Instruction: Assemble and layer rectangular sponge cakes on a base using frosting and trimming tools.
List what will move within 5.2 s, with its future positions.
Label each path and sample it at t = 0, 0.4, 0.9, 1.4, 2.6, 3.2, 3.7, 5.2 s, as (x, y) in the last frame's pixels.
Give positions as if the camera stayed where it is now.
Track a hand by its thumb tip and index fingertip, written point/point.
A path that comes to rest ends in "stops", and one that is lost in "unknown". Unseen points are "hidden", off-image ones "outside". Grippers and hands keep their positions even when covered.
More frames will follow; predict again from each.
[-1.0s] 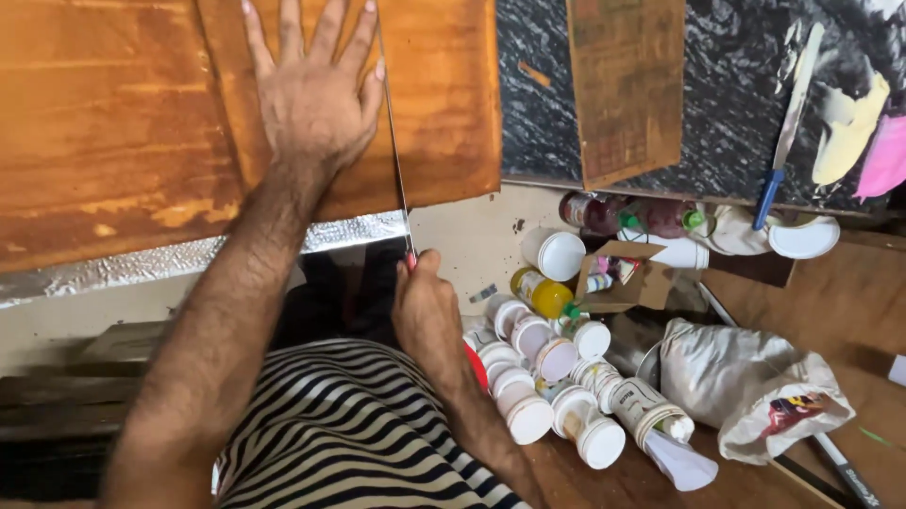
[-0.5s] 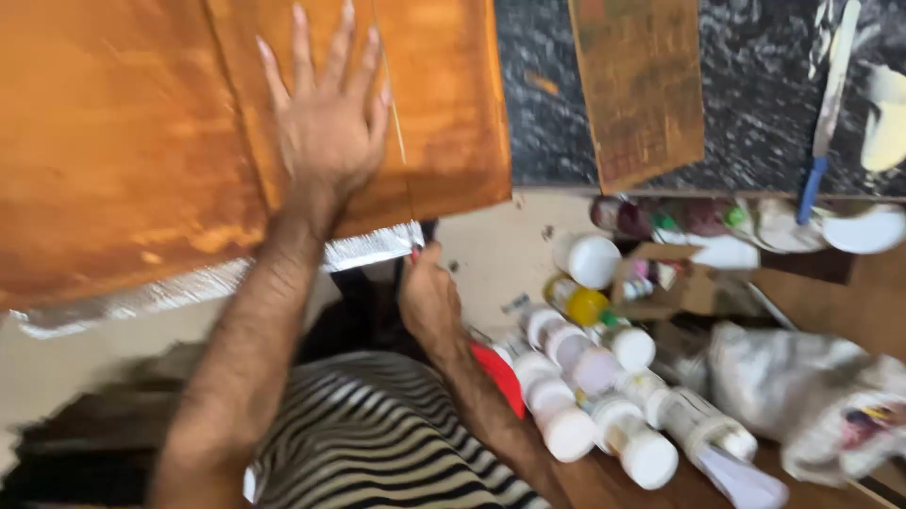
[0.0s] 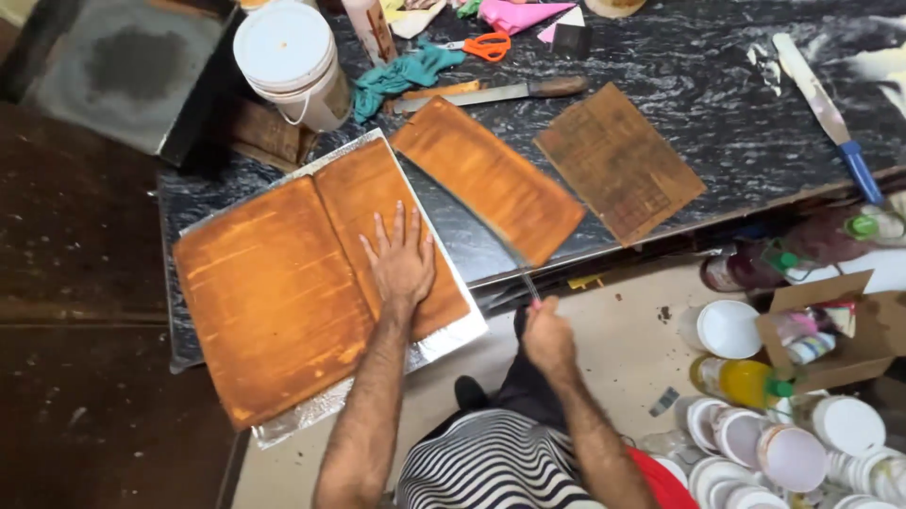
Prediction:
long knife with red handle: (488, 233) (428, 198) (409, 160) stops
narrow sponge cake strip: (488, 180) (483, 146) stops
brown greasy newspaper sheet: (620, 163) (620, 163) (599, 192) (583, 198) (506, 223) (506, 204) (456, 56) (480, 216)
left hand: (427, 236)/(411, 208) (424, 235)/(392, 208) (449, 224)/(410, 200) (547, 176)/(558, 169) (457, 227)/(476, 215) (474, 271)/(470, 276) (411, 244)/(432, 228) (412, 183)/(381, 190)
right hand: (525, 308)/(539, 310) (476, 305)/(490, 284) (633, 172)/(658, 152) (629, 180)/(611, 186) (519, 188)/(501, 192) (529, 118)/(512, 116) outside (520, 152)/(517, 139)

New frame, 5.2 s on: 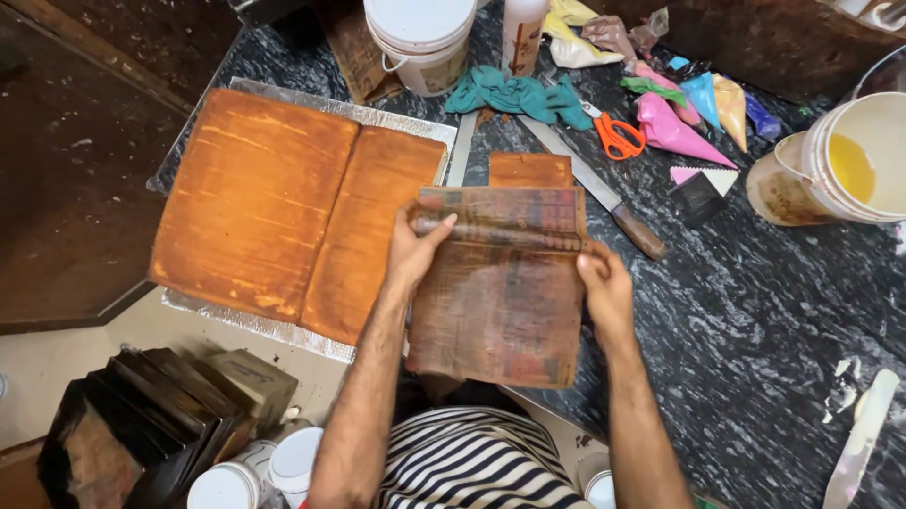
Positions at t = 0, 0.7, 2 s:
brown greasy newspaper sheet: (498, 283) (498, 258) (497, 261)
left hand: (451, 223)/(425, 200) (531, 274)/(502, 225) (528, 213)/(519, 171)
right hand: (577, 262)/(588, 244) (542, 283)/(580, 262) (545, 286)/(570, 278)

